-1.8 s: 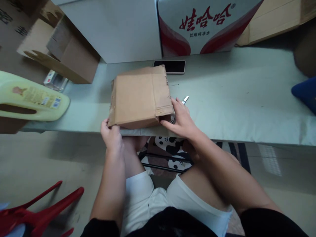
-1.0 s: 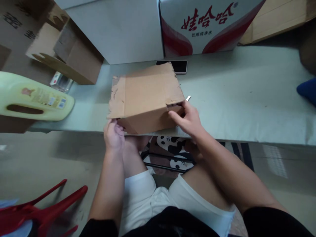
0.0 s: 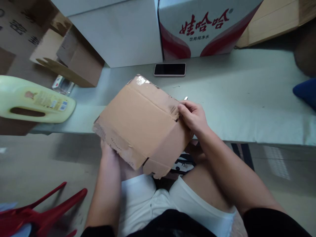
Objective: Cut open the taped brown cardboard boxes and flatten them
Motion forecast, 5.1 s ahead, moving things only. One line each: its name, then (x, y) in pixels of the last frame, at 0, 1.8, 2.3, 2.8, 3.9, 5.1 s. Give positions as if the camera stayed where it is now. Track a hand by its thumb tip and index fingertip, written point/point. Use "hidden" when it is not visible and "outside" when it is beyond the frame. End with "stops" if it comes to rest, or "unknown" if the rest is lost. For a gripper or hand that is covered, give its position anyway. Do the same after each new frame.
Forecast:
brown cardboard box with torn flaps: (143, 125) outside (260, 20) stops
taped brown cardboard box: (71, 55) (71, 55) (71, 55) (71, 55) (155, 102) (135, 88)
right hand: (177, 106)/(177, 111) (288, 89)/(290, 96) (221, 72)/(219, 70) (101, 83)/(98, 76) (147, 91)/(156, 69) (143, 107)/(143, 106)

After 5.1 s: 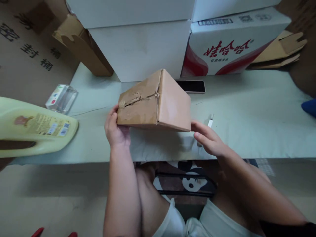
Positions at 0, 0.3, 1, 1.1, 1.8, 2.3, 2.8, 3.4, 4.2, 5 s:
taped brown cardboard box: (156, 104) (166, 95) (173, 99) (175, 99) (171, 110) (158, 128) stops
left hand: (115, 111)/(118, 108) (133, 110)/(141, 116) (158, 122)/(164, 132) (158, 127)/(163, 134) (148, 117)/(148, 118) (116, 120)/(124, 109) (125, 114)/(129, 111) stops
right hand: (193, 131)/(182, 127) (194, 144)/(183, 128) (192, 141)/(196, 110) (191, 138)/(193, 113) (190, 134)/(190, 125) (190, 139)/(189, 134) (190, 140)/(186, 134) stops

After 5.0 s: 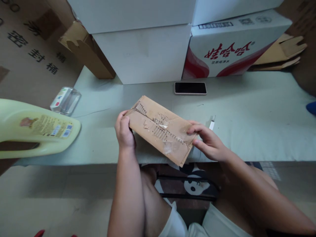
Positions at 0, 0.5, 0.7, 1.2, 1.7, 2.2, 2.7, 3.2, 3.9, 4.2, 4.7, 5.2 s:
taped brown cardboard box: (160, 130) (161, 130) (160, 130) (158, 133) (155, 134) (161, 117) (173, 119) (170, 119) stops
left hand: (126, 115)/(130, 114) (127, 116)/(130, 113) (126, 116)/(130, 113) (127, 115)/(125, 113) (124, 114)/(124, 115) (133, 112)/(146, 118) (153, 122)/(153, 127) (152, 121)/(154, 121) stops
right hand: (191, 142)/(187, 135) (191, 142)/(187, 135) (191, 142)/(187, 135) (194, 137)/(187, 123) (188, 148)/(173, 127) (194, 143)/(187, 120) (204, 135)/(194, 122) (192, 138)/(186, 127) stops

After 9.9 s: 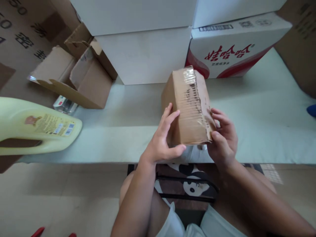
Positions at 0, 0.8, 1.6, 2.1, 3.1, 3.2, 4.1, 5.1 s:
taped brown cardboard box: (188, 107) (167, 109) (161, 112) (164, 111) (168, 110) stops
white utility knife: (212, 124) (212, 124) (212, 124) (212, 124) (212, 124) (212, 124) (201, 124) (201, 138)
left hand: (188, 150)/(180, 111) (147, 116)/(140, 110) (119, 115)/(139, 108) (140, 114)/(137, 117) (150, 116)/(151, 118) (147, 116)/(148, 117) stops
right hand: (211, 132)/(207, 116) (192, 133)/(188, 124) (187, 135)/(184, 121) (187, 135)/(184, 118) (192, 130)/(184, 122) (195, 126)/(190, 120) (202, 128)/(198, 118) (199, 137)/(191, 128)

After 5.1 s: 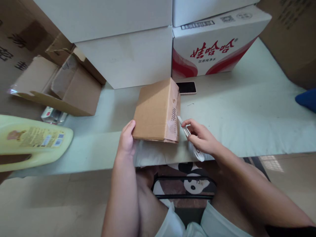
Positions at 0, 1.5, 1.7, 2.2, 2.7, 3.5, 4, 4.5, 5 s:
white utility knife: (190, 138) (187, 132) (186, 129) (188, 141) (185, 140) (196, 148) (192, 151) (200, 136) (190, 126)
left hand: (136, 119)/(139, 121) (139, 120)/(142, 121) (138, 119)/(141, 119) (138, 122)/(133, 116) (141, 121)/(141, 117) (142, 119)/(142, 112) (143, 120)/(143, 114) (132, 120)/(133, 116) (133, 120)/(127, 116)
right hand: (190, 137)/(181, 129) (185, 131)/(181, 114) (184, 134)/(177, 118) (180, 135)/(178, 116) (180, 136)/(177, 118) (190, 144)/(178, 127) (184, 146)/(172, 129) (194, 137)/(181, 128) (189, 129)/(184, 128)

